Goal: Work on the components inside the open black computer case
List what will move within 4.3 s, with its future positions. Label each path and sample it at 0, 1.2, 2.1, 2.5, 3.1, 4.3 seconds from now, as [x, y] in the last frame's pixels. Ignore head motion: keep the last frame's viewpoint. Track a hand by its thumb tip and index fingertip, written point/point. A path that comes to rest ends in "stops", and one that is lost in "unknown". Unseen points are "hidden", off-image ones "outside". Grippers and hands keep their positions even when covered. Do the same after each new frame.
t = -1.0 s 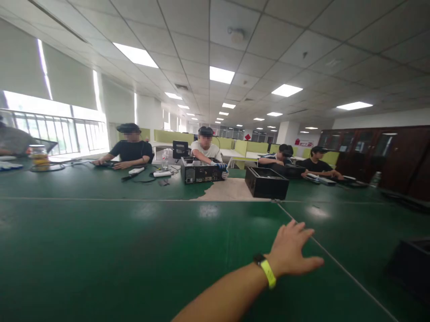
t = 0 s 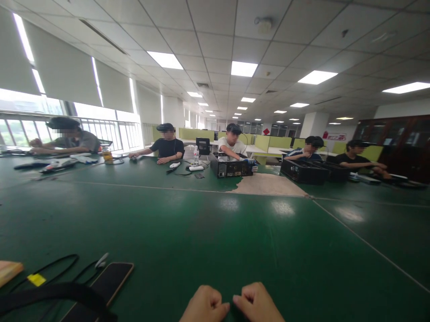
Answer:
right hand: [236, 300]/[250, 312] [235, 307]/[246, 321] [235, 312]/outside [234, 312]/outside [233, 315]/outside [233, 316]/outside

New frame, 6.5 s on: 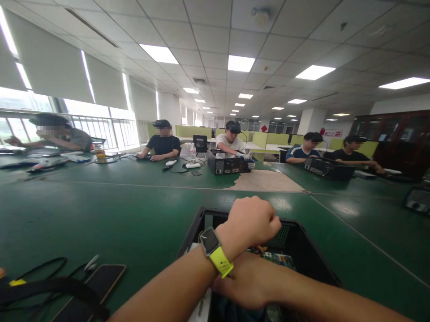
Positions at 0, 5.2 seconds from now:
open black computer case with round cooler: [255, 267] [244, 281]
left hand: [274, 217]/[261, 222] [241, 251]/[242, 251]
right hand: [209, 279]/[206, 264] [262, 266]/[259, 257]

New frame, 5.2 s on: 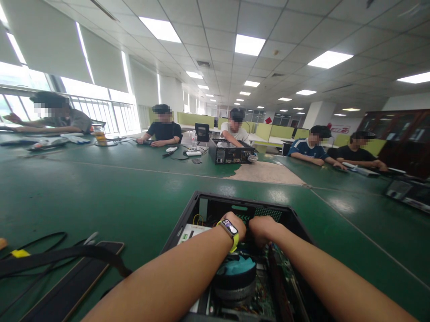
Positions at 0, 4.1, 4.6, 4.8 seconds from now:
open black computer case with round cooler: [241, 264] [313, 162] stops
left hand: [239, 237]/[240, 236] [219, 298]/[221, 263] stops

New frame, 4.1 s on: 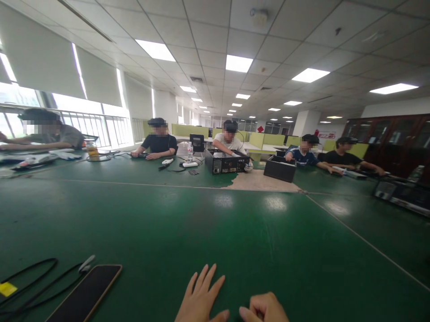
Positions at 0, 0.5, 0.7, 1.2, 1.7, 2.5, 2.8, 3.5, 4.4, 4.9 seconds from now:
left hand: [227, 316]/[226, 278] [228, 319]/[226, 278] [228, 318]/[226, 277] [229, 320]/[227, 278] outside/[226, 278] outside/[226, 279] outside/[226, 280] stops

